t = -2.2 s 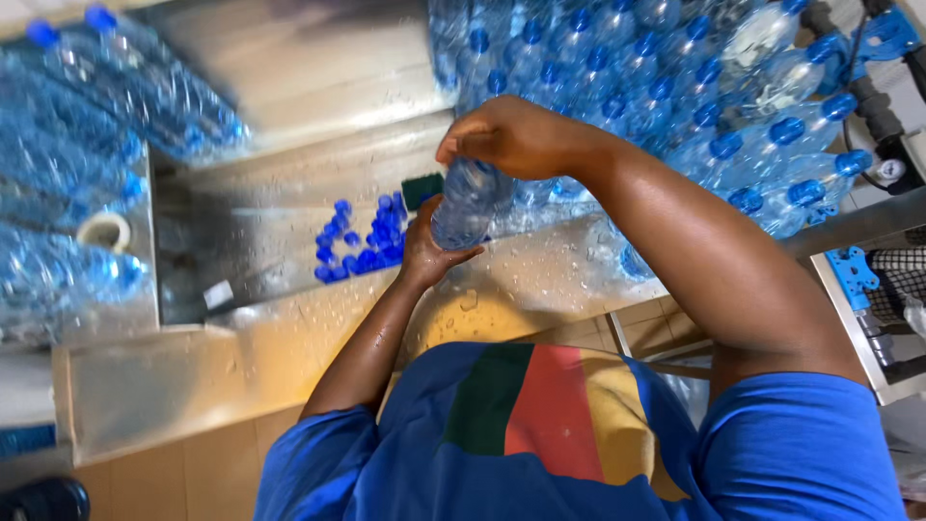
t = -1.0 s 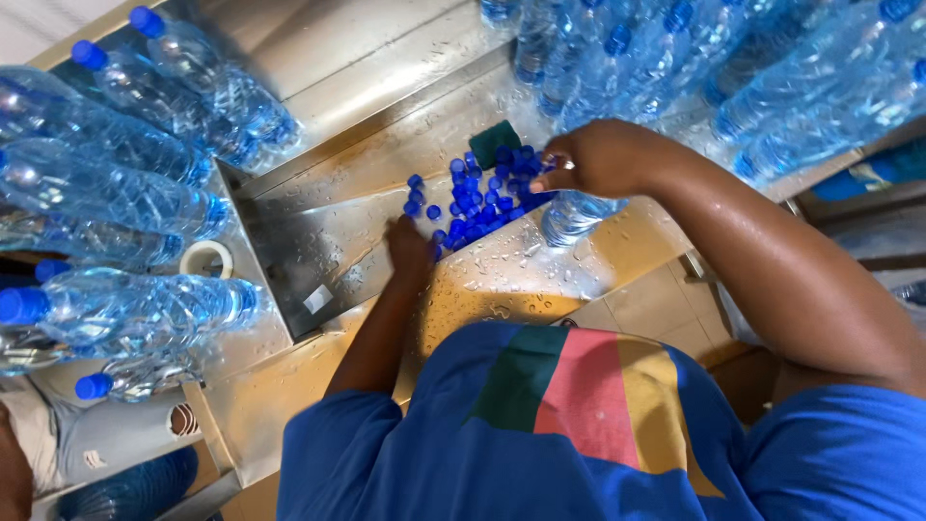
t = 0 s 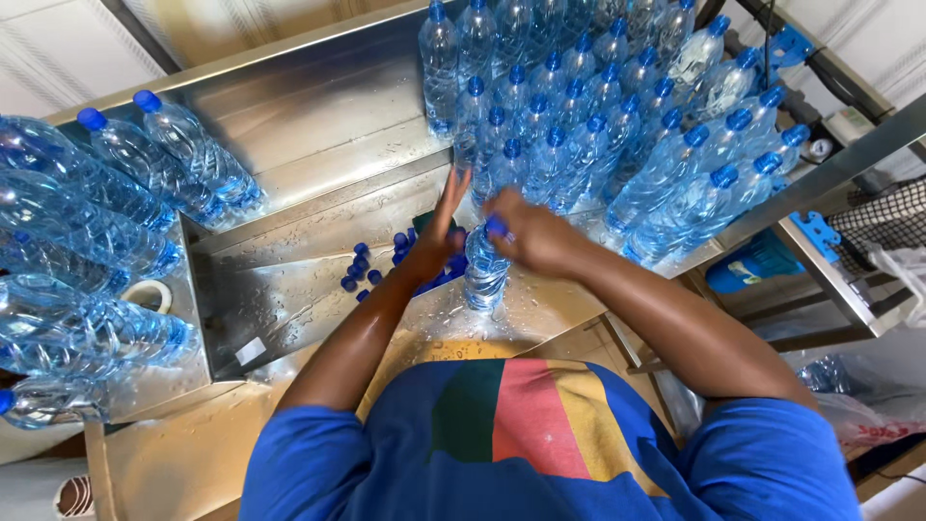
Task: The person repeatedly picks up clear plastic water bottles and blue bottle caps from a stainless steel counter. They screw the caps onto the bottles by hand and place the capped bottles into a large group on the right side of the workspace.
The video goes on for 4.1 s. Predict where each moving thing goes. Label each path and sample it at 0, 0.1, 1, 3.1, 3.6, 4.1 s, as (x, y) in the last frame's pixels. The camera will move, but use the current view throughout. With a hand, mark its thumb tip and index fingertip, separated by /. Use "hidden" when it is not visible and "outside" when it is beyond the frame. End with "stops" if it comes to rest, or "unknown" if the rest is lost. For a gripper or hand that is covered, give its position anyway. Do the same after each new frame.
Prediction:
clear plastic water bottle: (486, 269) (483, 271) (550, 263) (19, 491) (54, 484) (50, 489)
blue bottle cap: (496, 227) (460, 248) hidden outside hidden hidden
left hand: (478, 240)/(460, 162) (499, 290)/(463, 203) (544, 297)/(538, 253) (16, 469)/outside (65, 432)/outside (182, 455)/(197, 435)
right hand: (493, 232)/(491, 220) (487, 249)/(476, 224) (553, 227)/(580, 253) (364, 292)/(345, 284) (515, 145)/(525, 139) (495, 173)/(494, 171)

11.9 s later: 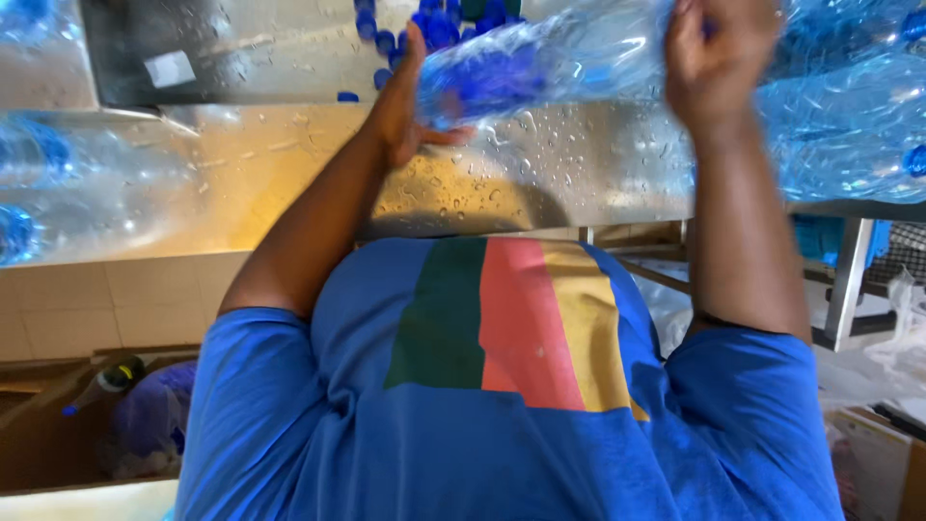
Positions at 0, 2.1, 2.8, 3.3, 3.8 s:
clear plastic water bottle: (557, 61) (6, 224) stops
clear plastic water bottle: hidden hidden (789, 178) (791, 182) (534, 113)
left hand: (400, 43)/(442, 56) (177, 196)/(110, 225) (626, 100)/(626, 65) (599, 116)/(592, 89) (449, 78)/(445, 66)
right hand: (686, 3)/(661, 14) (520, 80)/(543, 45) (892, 181)/(855, 167) (876, 151)/(867, 170) (681, 87)/(643, 95)

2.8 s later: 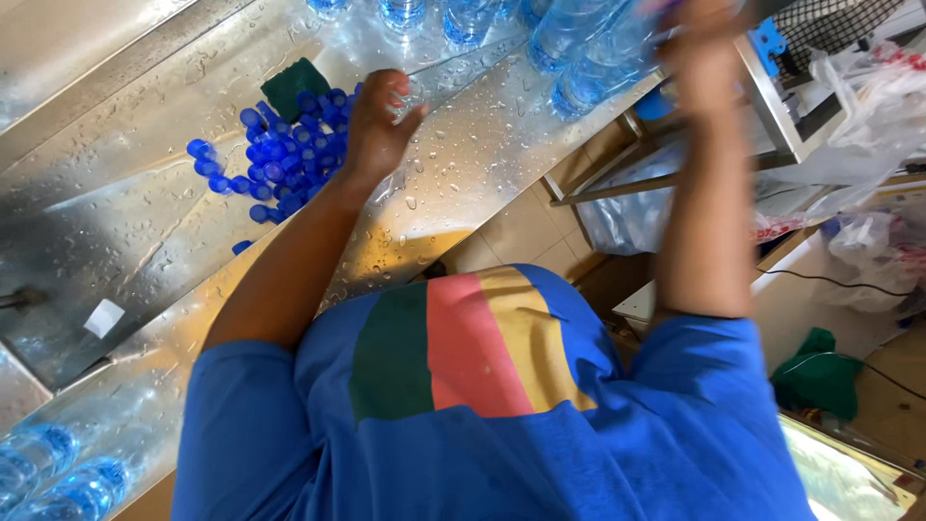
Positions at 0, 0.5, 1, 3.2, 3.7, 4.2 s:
clear plastic water bottle: (615, 61) (616, 64) (370, 164) hidden (35, 440) (35, 440)
left hand: (437, 98)/(415, 74) (427, 125)/(411, 107) (285, 187)/(283, 177) unknown
right hand: (691, 7)/(659, 14) outside/(667, 12) (457, 66)/(451, 83) (392, 119)/(391, 89) (360, 108)/(362, 100) outside

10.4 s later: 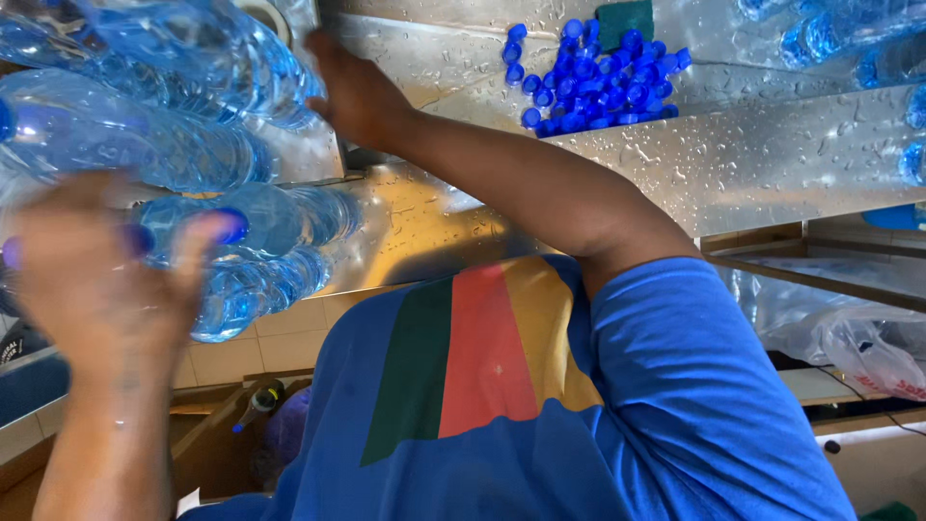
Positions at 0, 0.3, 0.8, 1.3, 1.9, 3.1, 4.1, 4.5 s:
clear plastic water bottle: (289, 220) (305, 212) (262, 141) (246, 151) stops
clear plastic water bottle: hidden hidden hidden hidden hidden (895, 152) (548, 133) (413, 202)
blue bottle cap: hidden hidden hidden hidden hidden outside (679, 91) hidden
left hand: (273, 239)/(173, 187) (285, 214)/(230, 224) (213, 86)/(152, 96) (218, 101)/(126, 48) (323, 133)/(161, 45) (718, 88)/(692, 120) (455, 148)/(427, 145) (420, 236)/(346, 224)
right hand: (290, 116)/(286, 33) (306, 173)/(308, 89) (303, 204)/(285, 90) (312, 196)/(306, 91) (527, 103)/(520, 82) outside (686, 97)/(686, 113) (454, 159)/(486, 185)

